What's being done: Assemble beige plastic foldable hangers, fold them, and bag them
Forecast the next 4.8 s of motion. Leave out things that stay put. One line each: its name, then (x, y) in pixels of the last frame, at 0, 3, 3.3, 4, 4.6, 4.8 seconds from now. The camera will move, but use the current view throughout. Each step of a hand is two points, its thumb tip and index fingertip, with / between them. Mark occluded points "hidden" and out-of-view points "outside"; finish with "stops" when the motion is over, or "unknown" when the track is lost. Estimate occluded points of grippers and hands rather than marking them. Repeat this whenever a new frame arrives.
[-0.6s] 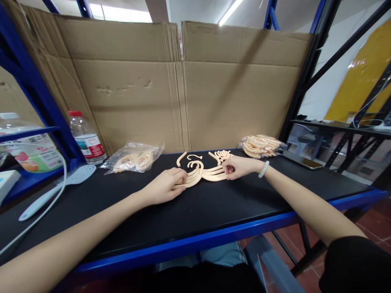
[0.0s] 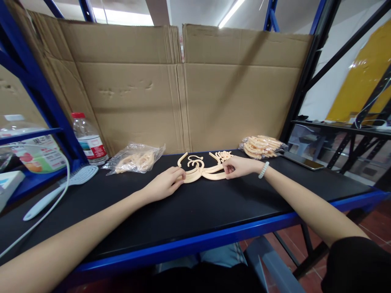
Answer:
beige hanger arm piece: (181, 158) (181, 158) (181, 157) (181, 153) (182, 177) (179, 181)
beige hanger hook piece: (195, 156) (195, 156) (195, 156) (200, 146) (209, 162) (207, 164)
left hand: (182, 180)/(185, 182) (183, 177)/(187, 166) (180, 164)/(180, 162) (179, 158)/(181, 158) (194, 185)/(187, 181) (193, 186)/(188, 183)

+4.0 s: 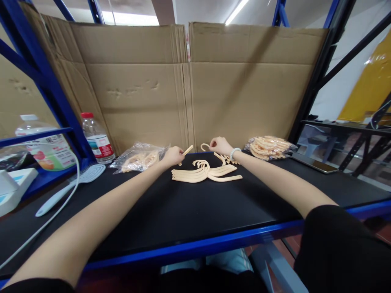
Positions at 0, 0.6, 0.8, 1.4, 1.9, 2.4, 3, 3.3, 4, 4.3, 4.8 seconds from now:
beige hanger arm piece: (186, 152) (188, 178) (185, 182) (187, 186) (187, 185) (187, 176) (182, 175) (181, 175) stops
beige hanger hook piece: (206, 146) (216, 163) (214, 165) (211, 173) (212, 173) (211, 172) (194, 169) (196, 165) (194, 165) (197, 165) (202, 171)
beige hanger arm piece: (220, 157) (220, 157) (220, 157) (220, 157) (220, 157) (220, 157) (220, 157) (220, 157) (216, 153) (216, 168) (213, 161)
left hand: (184, 158)/(186, 157) (200, 185)/(193, 181) (198, 186)/(193, 183) (201, 190)/(194, 190) (202, 190)/(195, 189) (202, 183)/(195, 179) (204, 185)/(203, 184) (203, 184)/(203, 183) (203, 184)/(197, 183) (203, 185)/(199, 183) (204, 188)/(199, 184)
right hand: (211, 149)/(210, 149) (212, 181)/(212, 180) (211, 183)/(210, 183) (208, 184)/(210, 186) (206, 185)/(211, 183) (206, 183)/(208, 184) (219, 159)/(216, 158) (228, 160)/(220, 164) (223, 151)/(219, 150) (215, 165)/(211, 164) (209, 182)/(208, 173)

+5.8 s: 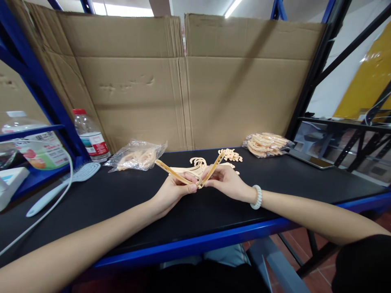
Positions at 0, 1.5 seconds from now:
beige hanger arm piece: (175, 174) (184, 184)
beige hanger hook piece: (200, 178) (201, 168)
beige hanger arm piece: (212, 169) (220, 179)
left hand: (200, 189)/(197, 186) (174, 168)/(174, 166)
right hand: (202, 186)/(201, 180) (233, 177)/(232, 175)

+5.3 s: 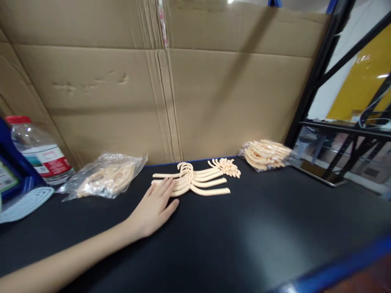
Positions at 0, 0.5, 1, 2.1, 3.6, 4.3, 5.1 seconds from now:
beige hanger arm piece: (178, 193) (178, 193) (178, 193) (178, 193) (171, 213) stops
beige hanger hook piece: (188, 174) (188, 174) (188, 174) (188, 174) (190, 176) (184, 176) (185, 181)
beige hanger arm piece: (211, 192) (211, 192) (211, 192) (211, 192) (212, 210) (209, 207) (209, 205)
small beige hanger extension piece: hidden hidden hidden hidden (247, 184) (238, 190) (239, 181)
left hand: (177, 201)/(177, 182) (179, 200)/(178, 181) (176, 202)/(181, 188) (175, 201)/(176, 197) (178, 220)/(179, 218) stops

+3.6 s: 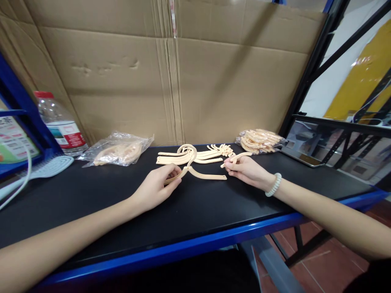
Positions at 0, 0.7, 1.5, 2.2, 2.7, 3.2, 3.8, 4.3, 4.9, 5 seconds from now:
beige hanger arm piece: (174, 177) (173, 177) (175, 176) (169, 169) (172, 178) (174, 177) (176, 175) (176, 173) stops
beige hanger hook piece: (190, 152) (185, 151) (186, 154) (176, 141) (189, 163) (189, 164) (189, 165) (188, 164) stops
beige hanger arm piece: (208, 177) (205, 174) (205, 173) (202, 164) (207, 175) (207, 176) (206, 175) (205, 174) stops
small beige hanger extension piece: (237, 158) (230, 162) (231, 156) (236, 153) (234, 165) (233, 170) (232, 168) (227, 170) (240, 164) (240, 164)
left hand: (180, 178)/(181, 179) (180, 177)/(180, 178) (181, 177)/(181, 177) (175, 170)/(179, 163) (175, 180)/(179, 178) (172, 178)/(178, 178) (175, 175)/(180, 177) (177, 174)/(179, 173) (182, 171)/(183, 164) (182, 172)/(181, 165)
right hand: (223, 166)/(228, 166) (226, 168)/(231, 170) (222, 168)/(228, 169) (228, 162)/(231, 162) (237, 154)/(238, 153) (224, 175)/(226, 175) (222, 173)/(226, 172) (219, 173)/(215, 169) (210, 173)/(202, 163) (211, 173)/(203, 162)

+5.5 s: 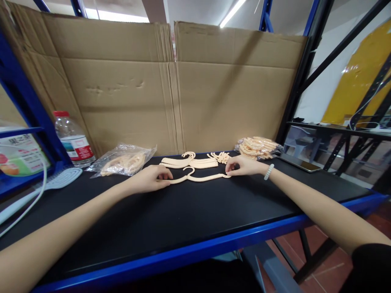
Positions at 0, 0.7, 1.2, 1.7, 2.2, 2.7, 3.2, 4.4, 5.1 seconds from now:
left hand: (171, 182)/(172, 181) (166, 172)/(172, 166) (168, 170)/(173, 165) (170, 170)/(173, 170) (169, 167)/(169, 168) (170, 171)/(174, 171) (171, 174)/(175, 174) (170, 176)/(172, 176) (170, 176)/(171, 176)
right hand: (228, 175)/(227, 174) (226, 163)/(222, 165) (229, 159)/(225, 157) (227, 159)/(224, 161) (234, 144)/(232, 146) (226, 159)/(227, 153) (226, 159)/(225, 151) (224, 166)/(227, 162) (222, 163)/(224, 165)

